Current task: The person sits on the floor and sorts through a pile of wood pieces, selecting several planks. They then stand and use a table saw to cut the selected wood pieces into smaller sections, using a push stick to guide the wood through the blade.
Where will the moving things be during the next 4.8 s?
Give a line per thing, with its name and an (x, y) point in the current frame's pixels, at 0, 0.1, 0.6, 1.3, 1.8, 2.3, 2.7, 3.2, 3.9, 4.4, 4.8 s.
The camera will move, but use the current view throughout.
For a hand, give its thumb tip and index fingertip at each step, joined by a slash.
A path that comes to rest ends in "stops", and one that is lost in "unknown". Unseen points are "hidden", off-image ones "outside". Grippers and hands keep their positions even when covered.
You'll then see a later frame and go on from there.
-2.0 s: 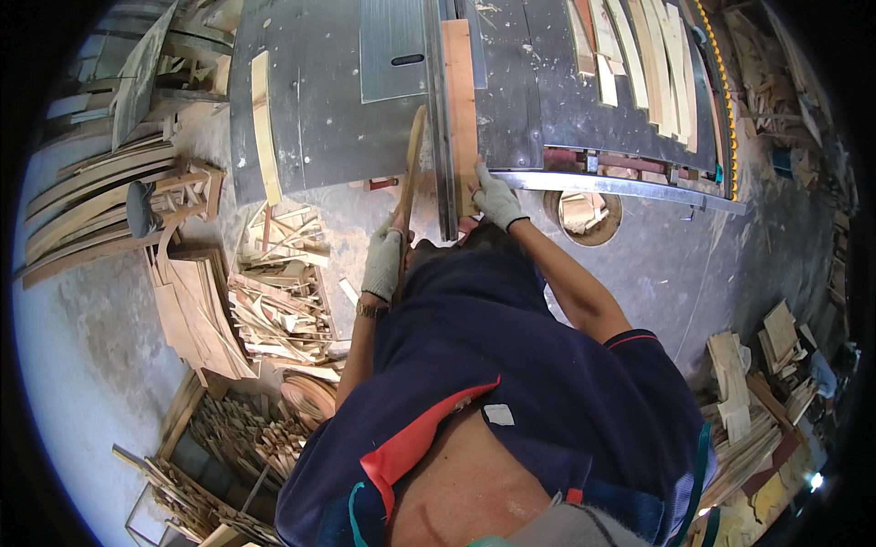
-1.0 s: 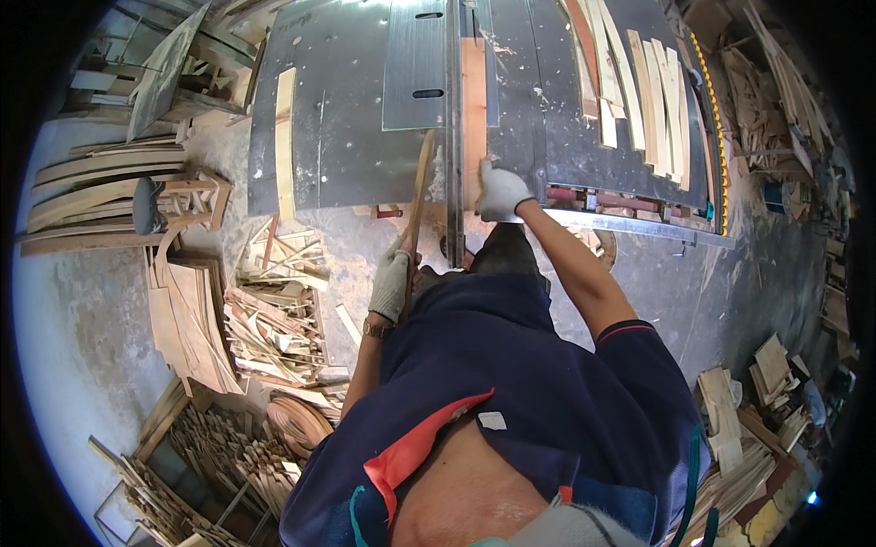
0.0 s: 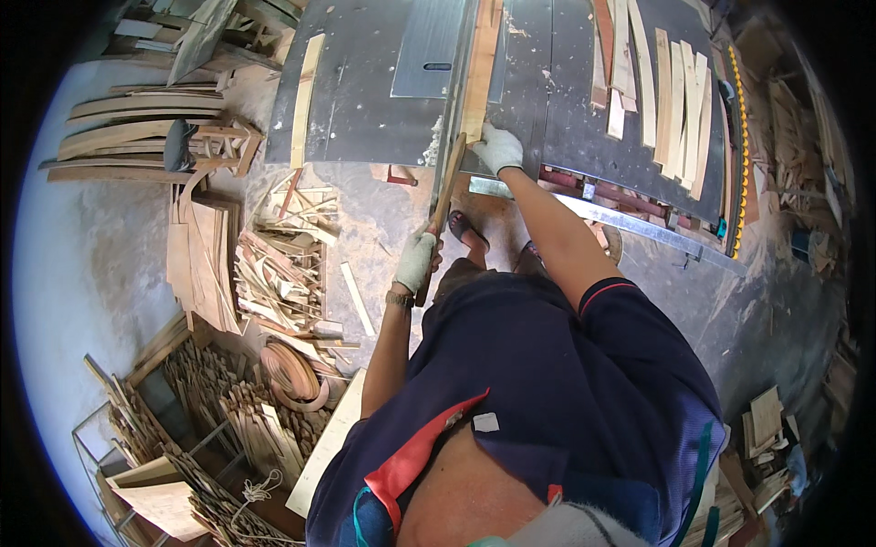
wooden push stick: (441, 212) (442, 206) (453, 171) (463, 107) (464, 82) (471, 62) (476, 29) (465, 8) (431, 36) (387, 124) (374, 243)
reddish wood plank: (482, 66) (483, 64) (488, 42) (491, 8) outside outside outside outside outside (648, 10) (626, 50)
thin reddish wood strip: hidden hidden hidden hidden hidden hidden outside outside outside (649, 37) (377, 16)
left hand: (435, 229)/(443, 225) (437, 220)/(444, 220) (450, 179)/(452, 188) (462, 112)/(466, 113) (467, 89)/(472, 91) (473, 68)/(479, 71) (475, 27)/(481, 33) (467, 3)/(472, 11) (419, 44)/(429, 55) (376, 138)/(387, 140) (372, 254)/(385, 250)
right hand: (470, 144)/(486, 129) (471, 147)/(485, 130) (559, 147)/(567, 128) (565, 144)/(569, 129) (571, 143)/(572, 135) (574, 147)/(574, 141) (575, 137)/(572, 139) outside (544, 6)/(556, 11) (651, 20)/(653, 24) outside

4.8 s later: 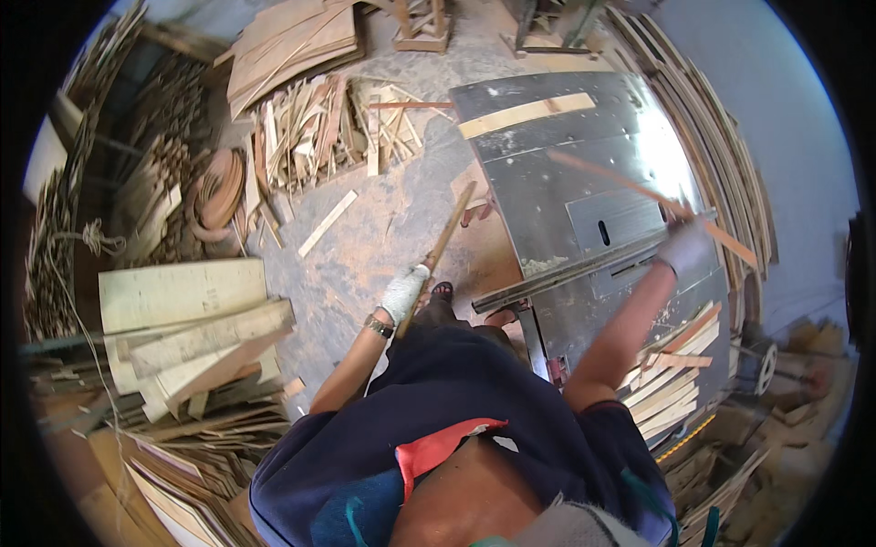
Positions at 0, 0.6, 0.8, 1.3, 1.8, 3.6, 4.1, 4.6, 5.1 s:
wooden push stick: (437, 256) (341, 368) (344, 386) (353, 287) (446, 250) (474, 259) (478, 255) (472, 258) (457, 265)
long pale wood plank: (527, 112) (533, 117) (536, 117) (551, 176) (551, 341) (634, 359) (634, 339) (584, 345) (534, 301)
left hand: (427, 262)/(433, 268) (333, 378)/(346, 381) (339, 396)/(350, 397) (343, 296)/(351, 304) (434, 251)/(439, 255) (466, 255)/(461, 265) (466, 251)/(467, 261) (460, 256)/(459, 265) (447, 266)/(448, 266)
right hand: (697, 215)/(697, 208) (479, 121)/(519, 130) (480, 122)/(521, 125) (562, 215)/(533, 211) (507, 375)/(505, 373) (654, 391)/(640, 360) (646, 362)/(632, 343) (564, 355)/(561, 347) (486, 330)/(502, 326)

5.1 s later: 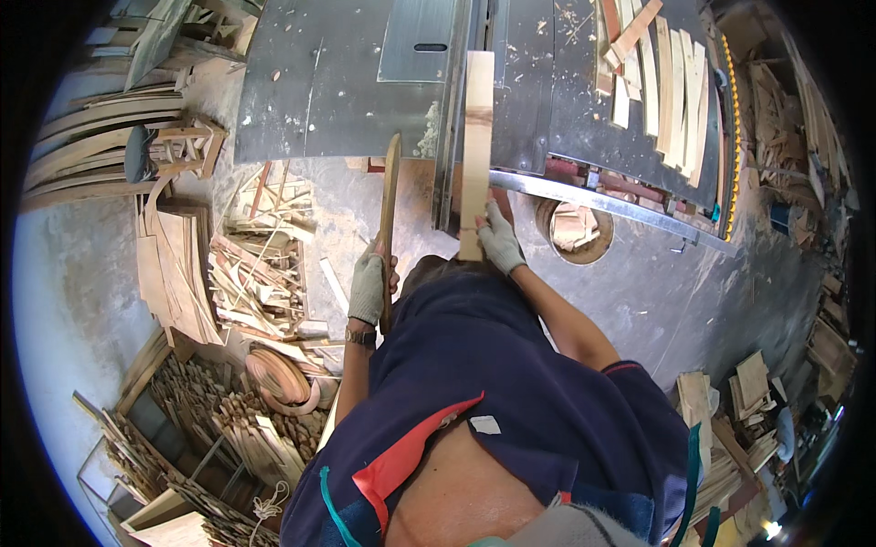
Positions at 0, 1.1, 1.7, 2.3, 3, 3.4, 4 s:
wooden push stick: (387, 230) (407, 203) (426, 229) (440, 228) (441, 236) (446, 214) (449, 177)
long pale wood plank: (476, 153) (475, 92) (474, 77) (473, 81) (473, 76) (480, 60) (488, 38)
left hand: (380, 244)/(387, 238) (395, 235)/(405, 231) (411, 253)/(423, 259) (436, 246)/(440, 237) (437, 260)/(443, 267) (442, 227)/(446, 231) (444, 181)/(447, 186)
right hand: (480, 220)/(487, 199) (473, 150)/(481, 124) (471, 134)/(476, 113) (467, 131)/(472, 111) (473, 134)/(481, 107) (571, 127)/(574, 112) (567, 125)/(564, 129)

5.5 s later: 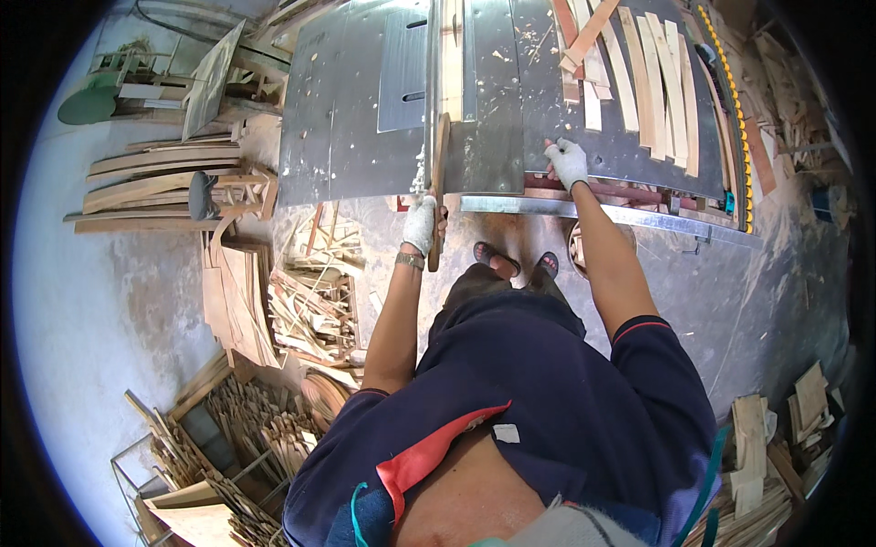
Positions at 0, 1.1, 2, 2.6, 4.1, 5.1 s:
wooden push stick: (438, 189) (441, 151) (452, 109) (451, 74) (382, 148) (374, 231)
long pale wood plank: (452, 55) (453, 44) (445, 26) (436, 0) (489, 7) (536, 37)
left hand: (433, 188)/(437, 192) (436, 146)/(441, 154) (449, 103)/(454, 107) (451, 74)/(457, 78) (371, 158)/(384, 165) (366, 236)/(377, 244)
right hand: (548, 147)/(551, 147) (545, 146)/(548, 154) (560, 151)/(558, 157) (557, 146)/(560, 161) outside (553, 11)/(545, 15)

